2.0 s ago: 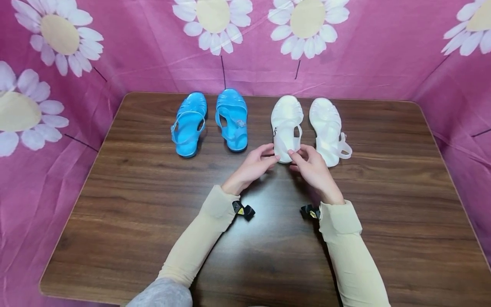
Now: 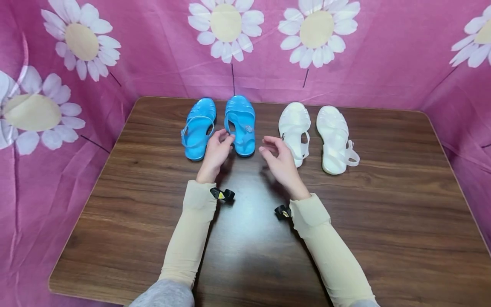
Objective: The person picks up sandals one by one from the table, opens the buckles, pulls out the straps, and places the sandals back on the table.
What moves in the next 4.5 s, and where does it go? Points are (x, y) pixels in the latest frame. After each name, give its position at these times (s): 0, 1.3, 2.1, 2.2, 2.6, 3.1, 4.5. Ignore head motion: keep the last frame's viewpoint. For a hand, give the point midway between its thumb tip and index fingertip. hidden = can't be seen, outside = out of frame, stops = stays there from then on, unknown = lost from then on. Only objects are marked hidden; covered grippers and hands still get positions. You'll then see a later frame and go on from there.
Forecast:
blue sandal: (242, 126) (241, 126) (244, 133) (244, 133) (245, 137) (245, 141) (245, 156)
left hand: (233, 130) (235, 131) (236, 131) (236, 132) (238, 134) (237, 137) (241, 149)
right hand: (267, 142) (256, 139) (264, 140) (264, 140) (263, 144) (261, 148) (259, 166)

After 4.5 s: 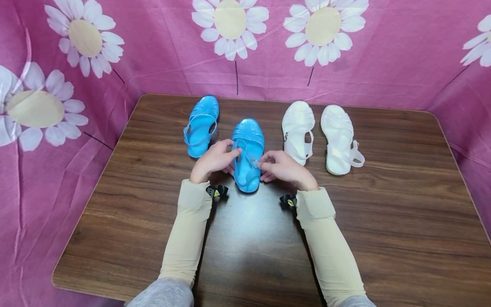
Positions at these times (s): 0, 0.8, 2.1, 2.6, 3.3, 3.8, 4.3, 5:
left hand: (244, 148) (256, 154) (260, 167) (259, 168) stops

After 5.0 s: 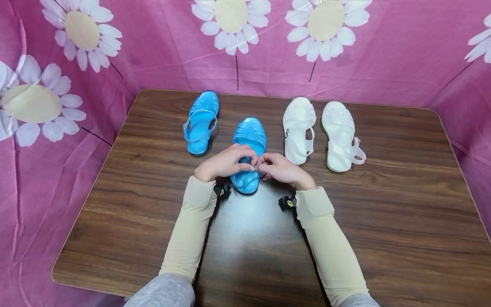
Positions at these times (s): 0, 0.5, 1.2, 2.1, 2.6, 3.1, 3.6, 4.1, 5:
left hand: (258, 168) (258, 165) (259, 162) (256, 159) (258, 158) (258, 157) (258, 156) (257, 155) (254, 156)
right hand: (262, 168) (262, 168) (262, 165) (258, 162) (260, 159) (263, 158) (263, 157) (260, 160) (261, 162)

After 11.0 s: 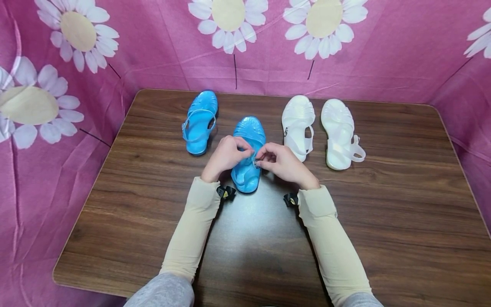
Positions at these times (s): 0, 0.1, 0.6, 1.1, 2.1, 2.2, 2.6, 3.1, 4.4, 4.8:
blue sandal: (247, 154) (247, 154) (247, 154) (248, 155) (248, 155) (248, 155) (248, 155) (249, 152) (252, 128) (252, 128)
left hand: (258, 152) (258, 153) (259, 147) (241, 136) (244, 146) (245, 146) (245, 147) (246, 144) (245, 127) (244, 127)
right hand: (261, 161) (261, 162) (264, 156) (268, 151) (263, 163) (263, 163) (262, 163) (262, 161) (265, 144) (265, 144)

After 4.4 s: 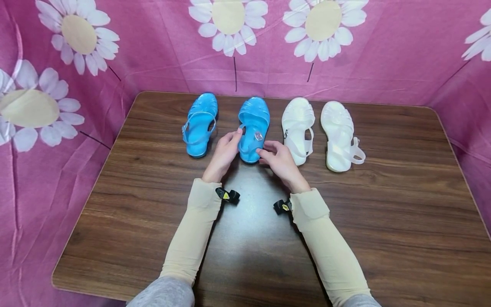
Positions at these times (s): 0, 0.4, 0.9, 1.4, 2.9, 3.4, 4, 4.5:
blue sandal: (200, 125) (200, 125) (200, 125) (200, 125) (199, 128) (200, 134) (199, 142) (204, 154)
left hand: (245, 129) (244, 129) (241, 128) (222, 119) (188, 132) (194, 140) (193, 149) (199, 164)
right hand: (265, 146) (265, 146) (267, 143) (259, 141) (209, 139) (211, 140) (211, 149) (215, 164)

